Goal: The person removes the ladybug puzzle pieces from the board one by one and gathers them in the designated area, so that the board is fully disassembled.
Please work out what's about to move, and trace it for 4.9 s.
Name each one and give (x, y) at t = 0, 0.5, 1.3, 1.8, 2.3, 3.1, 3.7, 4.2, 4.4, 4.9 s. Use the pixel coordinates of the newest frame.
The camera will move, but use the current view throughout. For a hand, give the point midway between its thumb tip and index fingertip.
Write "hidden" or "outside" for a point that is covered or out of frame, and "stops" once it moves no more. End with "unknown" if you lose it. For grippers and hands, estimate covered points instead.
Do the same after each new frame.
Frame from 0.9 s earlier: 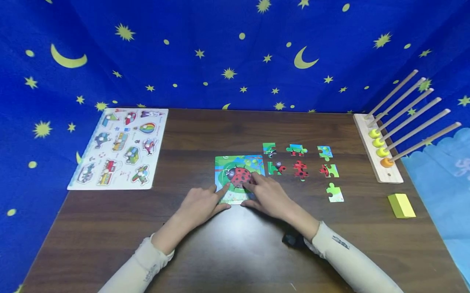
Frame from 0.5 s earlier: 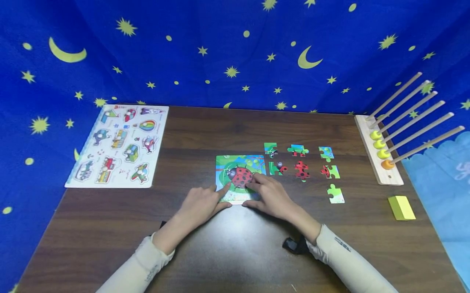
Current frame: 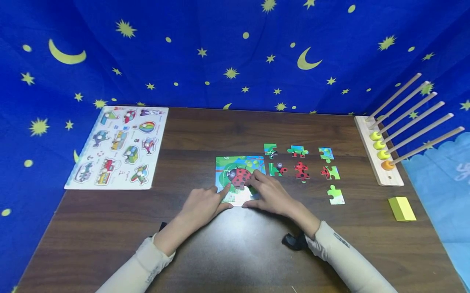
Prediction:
green jigsaw edge piece with ladybug legs: (240, 197) (239, 196) (241, 198) (279, 195) (309, 196) stops
left hand: (231, 195) (230, 195) (231, 196) (231, 196) (230, 197) (231, 196) (225, 193) (218, 190) stops
right hand: (243, 196) (243, 195) (246, 201) (280, 197) (309, 197) (295, 195) (240, 196) (226, 191) stops

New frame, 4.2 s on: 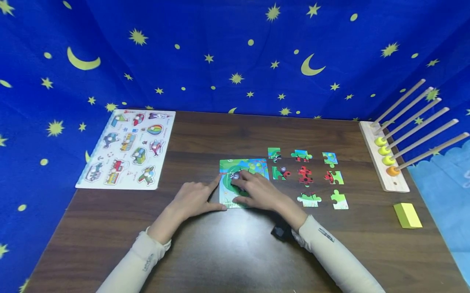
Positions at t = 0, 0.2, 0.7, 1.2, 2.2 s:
pale green jigsaw corner piece: (227, 199) (227, 199) (227, 199) (229, 199) (281, 196)
right hand: (230, 193) (229, 193) (229, 194) (230, 195) (278, 194)

